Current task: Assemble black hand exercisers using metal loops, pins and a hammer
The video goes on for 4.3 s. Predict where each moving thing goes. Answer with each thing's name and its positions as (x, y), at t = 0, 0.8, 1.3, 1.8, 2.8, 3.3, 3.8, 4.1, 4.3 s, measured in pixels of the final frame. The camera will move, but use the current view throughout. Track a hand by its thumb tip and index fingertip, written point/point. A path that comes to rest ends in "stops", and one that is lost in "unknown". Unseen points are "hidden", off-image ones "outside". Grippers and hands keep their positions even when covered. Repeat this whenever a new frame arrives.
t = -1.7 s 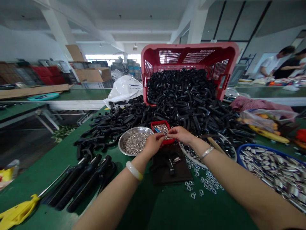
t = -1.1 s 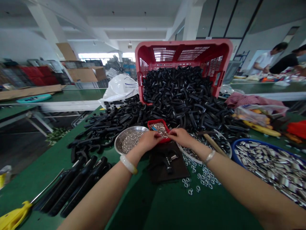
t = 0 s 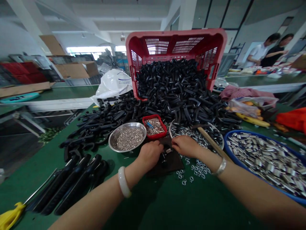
black hand exerciser: (164, 155) (165, 157) (166, 157) (165, 156) (161, 156) (161, 155) (160, 157) stops
small blue-handled tool: (150, 125) (150, 125) (150, 125) (150, 125) (150, 125) (167, 119) (173, 136) (169, 139) (168, 140)
left hand: (164, 151)/(160, 150) (166, 167)/(161, 148) (166, 166)/(161, 148) (166, 151)/(160, 151) (159, 145)/(154, 141) stops
right hand: (173, 146)/(174, 147) (172, 145)/(172, 146) (177, 152)/(170, 145) (172, 150)/(170, 147) (151, 128)/(151, 127) (162, 126)/(161, 125) (167, 139)/(170, 138) (164, 141)/(167, 139) (165, 142)/(167, 141)

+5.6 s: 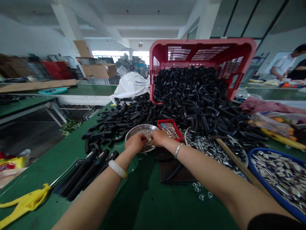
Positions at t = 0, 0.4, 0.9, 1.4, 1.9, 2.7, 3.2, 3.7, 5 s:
black hand exerciser: (171, 165) (171, 165) (177, 161) (177, 161) (177, 161) (177, 162) (175, 166) (172, 162) (176, 163)
left hand: (147, 139)/(146, 139) (150, 140)/(148, 140) (175, 152)/(175, 151) (174, 152)/(174, 151) (174, 152)/(173, 151) (176, 149)/(174, 150) (176, 141)/(176, 148) (167, 152)/(169, 150) (174, 151)/(179, 139)

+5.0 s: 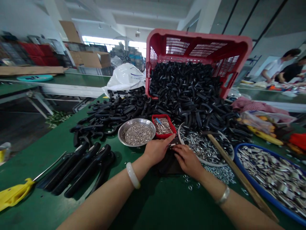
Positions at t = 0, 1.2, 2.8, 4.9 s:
black hand exerciser: (169, 157) (174, 156) (171, 152) (73, 164)
wooden-handled hammer: (234, 167) (243, 170) (227, 161) (223, 145)
left hand: (167, 145)/(173, 134) (174, 158)/(175, 150) (166, 161)/(165, 143) (77, 151)/(76, 151)
right hand: (177, 154)/(172, 150) (232, 170)/(227, 161) (234, 193)/(230, 167) (103, 175)/(108, 167)

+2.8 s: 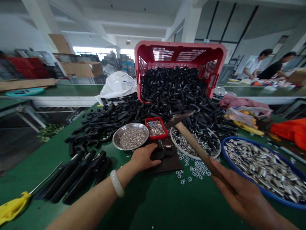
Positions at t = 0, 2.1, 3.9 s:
black hand exerciser: (162, 152) (69, 173) hidden
bunch of black hand exercisers: (77, 175) (77, 175) (98, 188)
wooden-handled hammer: (201, 152) (199, 140) (199, 140)
left hand: (158, 161)/(157, 144) (71, 160)/(70, 161) (100, 203)/(110, 172)
right hand: (214, 180)/(207, 158) (97, 179)/(102, 173) (104, 221)/(110, 156)

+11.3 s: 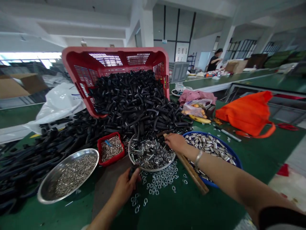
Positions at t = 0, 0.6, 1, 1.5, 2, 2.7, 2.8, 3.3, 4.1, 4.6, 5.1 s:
black plastic handle piece: (133, 171) (145, 164) (161, 177) (155, 174) (148, 171) (141, 177) (140, 181) (136, 190) (129, 194) (116, 181) (121, 179)
shiny metal loop: hidden (197, 151) (185, 175) (175, 172) (166, 171) (152, 172) (149, 172) (137, 170) (129, 172) (112, 165) (119, 163)
left hand: (140, 167)/(139, 177) (152, 170)/(149, 170) (161, 182)/(159, 176) (158, 177)/(161, 180) (156, 174)/(155, 175) (150, 181)/(148, 183) (145, 175)/(146, 182) (136, 169)/(142, 176) (129, 169)/(135, 182) (111, 163)/(119, 168) (117, 163)/(123, 169)
right hand: (169, 143)/(169, 143) (194, 148)/(193, 146) (185, 174)/(184, 169) (177, 171)/(176, 165) (167, 169)/(167, 165) (151, 172)/(154, 170) (150, 172)/(151, 168) (138, 167)/(138, 164) (127, 172)/(129, 169) (144, 157)/(143, 158) (146, 155)/(147, 156)

